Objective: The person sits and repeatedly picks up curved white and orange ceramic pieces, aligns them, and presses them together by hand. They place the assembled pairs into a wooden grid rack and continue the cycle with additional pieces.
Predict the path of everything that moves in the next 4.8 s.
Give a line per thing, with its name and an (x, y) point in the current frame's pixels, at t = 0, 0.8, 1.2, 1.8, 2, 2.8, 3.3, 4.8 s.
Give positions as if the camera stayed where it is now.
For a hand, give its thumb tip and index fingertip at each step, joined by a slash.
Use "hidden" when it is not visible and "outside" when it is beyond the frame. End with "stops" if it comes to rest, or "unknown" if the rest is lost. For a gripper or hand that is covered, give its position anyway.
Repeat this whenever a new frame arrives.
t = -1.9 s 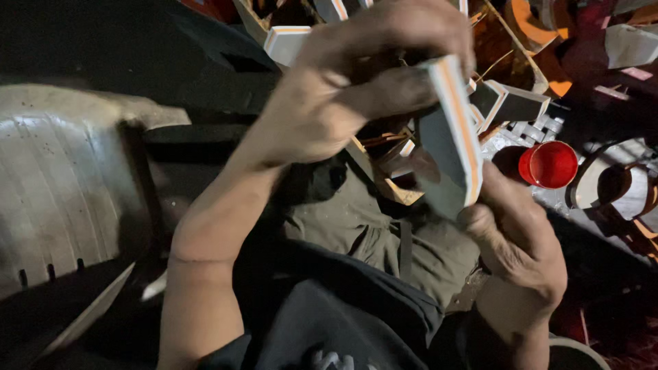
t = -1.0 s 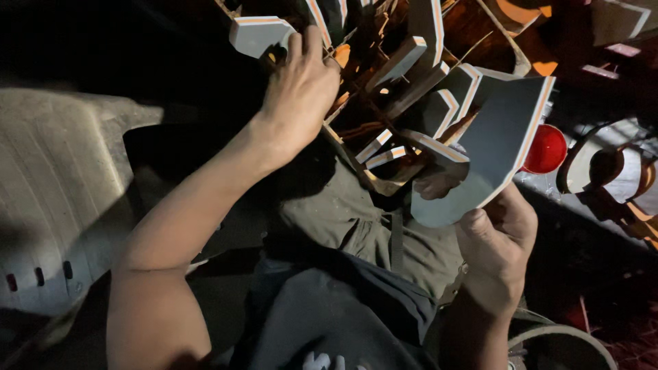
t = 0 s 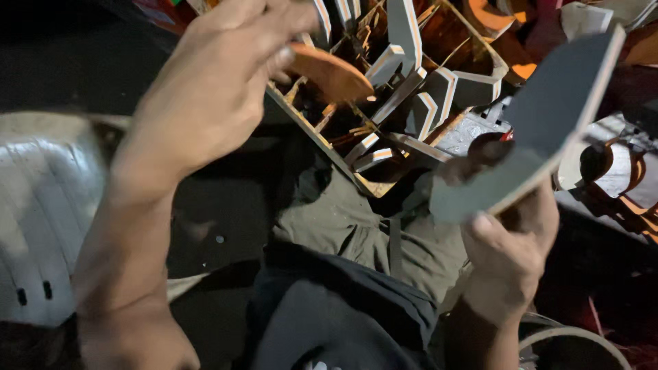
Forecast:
gray laminated curved piece: (540, 128) (413, 160) (429, 141) (406, 113) (405, 111) (401, 110) (386, 111) (409, 82)
orange curved piece: (327, 72) (354, 176) (365, 160) (402, 139) (401, 136) (399, 135) (382, 126) (385, 138)
orange curved piece: hidden (346, 186) (353, 190) (384, 178) (384, 176) (384, 185) (392, 182) (410, 140)
left hand: (270, 71)/(303, 44) (355, 193)/(352, 141) (368, 177)/(371, 134) (410, 151)/(402, 135) (411, 148)/(401, 131) (406, 163)/(402, 133) (382, 131)/(384, 101) (395, 179)/(390, 108)
right hand: (477, 217)/(488, 153) (357, 225)/(382, 177) (441, 191)/(410, 160) (444, 158)/(409, 128) (436, 164)/(398, 137) (421, 172)/(398, 138) (377, 209)/(434, 114) (387, 181)/(417, 147)

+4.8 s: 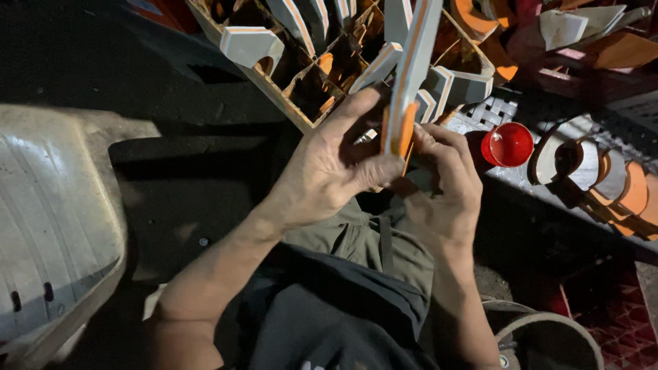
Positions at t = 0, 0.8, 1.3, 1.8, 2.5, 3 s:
gray laminated curved piece: (411, 72) (397, 69) (399, 69) (396, 70) (385, 63) (411, 57)
orange curved piece: (387, 128) (373, 119) (376, 117) (367, 120) (372, 121) (385, 123)
orange curved piece: (408, 132) (392, 134) (394, 129) (390, 120) hidden hidden
left hand: (397, 169)/(392, 98) (383, 99)/(387, 81) (388, 104)/(394, 73) (381, 112)/(385, 66) (352, 91)/(371, 65) (369, 103)/(374, 67)
right hand: (385, 173)/(416, 138) (376, 171)/(397, 132) (379, 172)/(399, 138) (378, 174)/(396, 142) (369, 173)/(404, 134) (374, 175)/(403, 139)

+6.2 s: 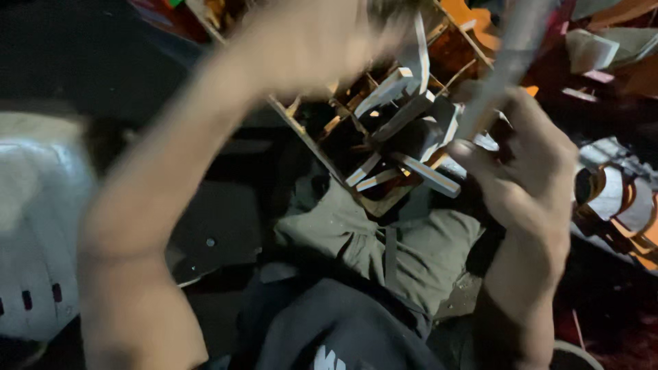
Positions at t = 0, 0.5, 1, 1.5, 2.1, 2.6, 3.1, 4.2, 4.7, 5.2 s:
gray laminated curved piece: (506, 67) (527, 96) (507, 101) (538, 108) (471, 99) (442, 117) (442, 105) (425, 116) (420, 103) (413, 107)
orange curved piece: hidden hidden hidden hidden (392, 159) (398, 150) (422, 154) (417, 150) (415, 143) (399, 152)
orange curved piece: hidden hidden hidden hidden (386, 164) (392, 150) (412, 169) (405, 169) (401, 177) (401, 178)
left hand: (350, 48)/(368, 38) (323, 117)/(341, 110) (312, 115)/(321, 112) (306, 108)/(332, 94) (356, 139)/(367, 126) (393, 161)/(399, 113) (422, 142)/(428, 118) (424, 136)/(420, 114) (422, 147)/(414, 129) (402, 140)/(402, 117)
right hand: (446, 142)/(468, 100) (463, 173)/(482, 122) (449, 180)/(461, 131) (471, 180)/(486, 126) (424, 196)/(430, 139) (408, 208)/(418, 160) (488, 173)/(431, 139) (454, 169)/(411, 132) (429, 183)/(410, 140) (387, 198)/(440, 121)

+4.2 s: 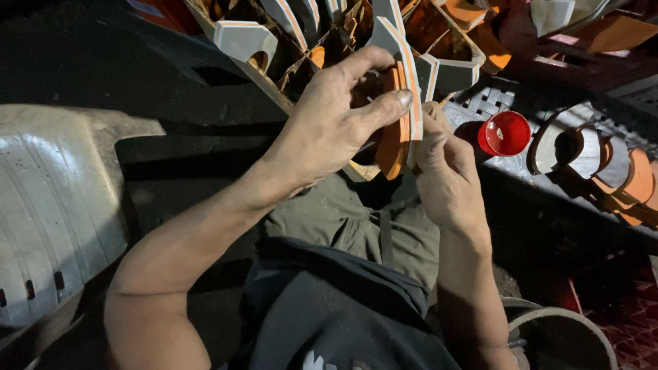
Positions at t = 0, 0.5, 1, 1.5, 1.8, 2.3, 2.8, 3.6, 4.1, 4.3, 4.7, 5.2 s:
gray laminated curved piece: (408, 82) (403, 69) (395, 70) (351, 57) (381, 45) (384, 41) (379, 31) (392, 45) (380, 55) (401, 54) (359, 51) (268, 65)
orange curved piece: (402, 118) (400, 110) (383, 119) (339, 98) (366, 103) (368, 94) (370, 105) (369, 108) (361, 105) (371, 124) (371, 119) (438, 58)
orange curved piece: (391, 139) (387, 147) (386, 145) (467, 134) (403, 105) (392, 105) hidden hidden (384, 101) (390, 113) (352, 104) (309, 93)
left hand: (408, 101)/(403, 82) (406, 113)/(398, 97) (384, 105)/(384, 82) (324, 71)/(331, 38) (357, 103)/(358, 73) (369, 115)/(366, 85) (360, 95)/(364, 61) (353, 78)/(370, 49) (382, 98)/(380, 61) (359, 104)/(373, 61) (332, 94)/(364, 78) (283, 38)/(312, 84)
right hand: (439, 133)/(396, 101) (415, 150)/(395, 111) (373, 169)/(424, 89) (446, 178)/(476, 131) (396, 158)/(430, 112) (379, 161)/(410, 106) (363, 161)/(410, 104) (360, 155)/(399, 117) (365, 168)/(385, 133) (374, 160)/(402, 136) (366, 148)/(393, 129) (312, 166)/(327, 137)

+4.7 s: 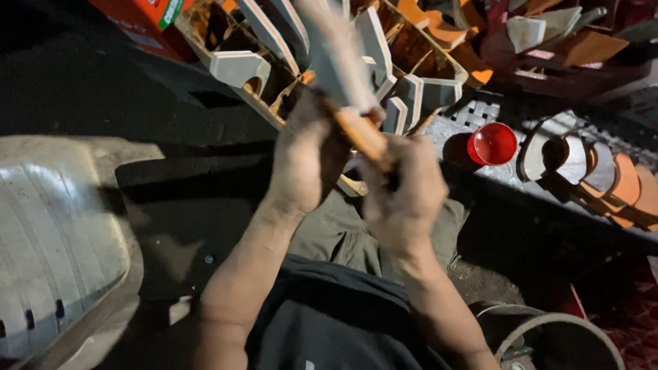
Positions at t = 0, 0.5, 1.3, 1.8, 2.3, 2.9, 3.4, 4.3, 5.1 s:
gray laminated curved piece: (344, 72) (260, 88) outside hidden hidden hidden hidden hidden hidden
orange curved piece: (360, 134) (421, 72) (480, 12) hidden hidden hidden hidden hidden hidden
orange curved piece: (342, 120) (301, 112) hidden hidden hidden hidden hidden hidden hidden
gray laminated curved piece: (240, 69) (240, 69) (236, 66) (225, 12) (419, 38) (459, 68) (470, 69) (458, 72) (438, 69)
left hand: (321, 113)/(350, 96) (273, 62)/(303, 103) (235, 69)/(217, 53) (191, 25)/(187, 4) (313, 67)/(319, 54) (310, 83)/(309, 73) (295, 50)/(311, 20) (327, 51)/(317, 37) (351, 74)/(363, 50)
right hand: (357, 161)/(382, 142) (308, 180)/(319, 153) (513, 14)/outside (404, 32)/(407, 5) (414, 118)/(406, 64) (442, 135)/(448, 78) (429, 144)/(447, 77) (417, 160)/(436, 90) (399, 152)/(414, 95)

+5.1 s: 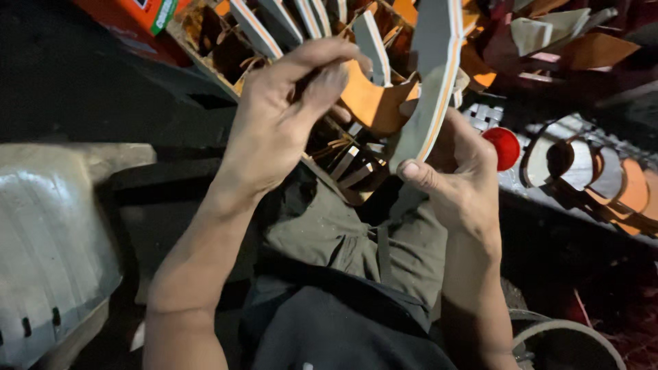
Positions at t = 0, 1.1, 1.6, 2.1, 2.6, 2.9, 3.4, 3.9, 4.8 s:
gray laminated curved piece: (436, 82) (403, 88) (403, 89) (398, 78) (365, 90) (343, 81) (372, 69) (379, 69) (361, 56)
orange curved piece: (375, 103) (402, 123) (401, 124) (394, 113) (357, 132) (336, 129) (363, 117) (367, 122) (350, 117)
orange curved piece: (370, 106) (391, 133) (391, 133) (385, 143) (365, 158) (388, 181) (395, 124) (388, 129) (370, 111)
left hand: (345, 88)/(358, 64) (412, 97)/(399, 82) (409, 97)/(397, 84) (407, 115)/(390, 70) (352, 122)/(358, 78) (330, 114)/(335, 70) (358, 140)/(354, 89) (366, 147)/(365, 107) (332, 82)/(357, 71)
right hand: (397, 166)/(412, 106) (448, 137)/(411, 101) (443, 138)/(413, 108) (409, 154)/(390, 116) (357, 187)/(412, 87) (380, 208)/(396, 156) (379, 176)/(399, 116) (397, 176)/(390, 118) (356, 164)/(381, 124)

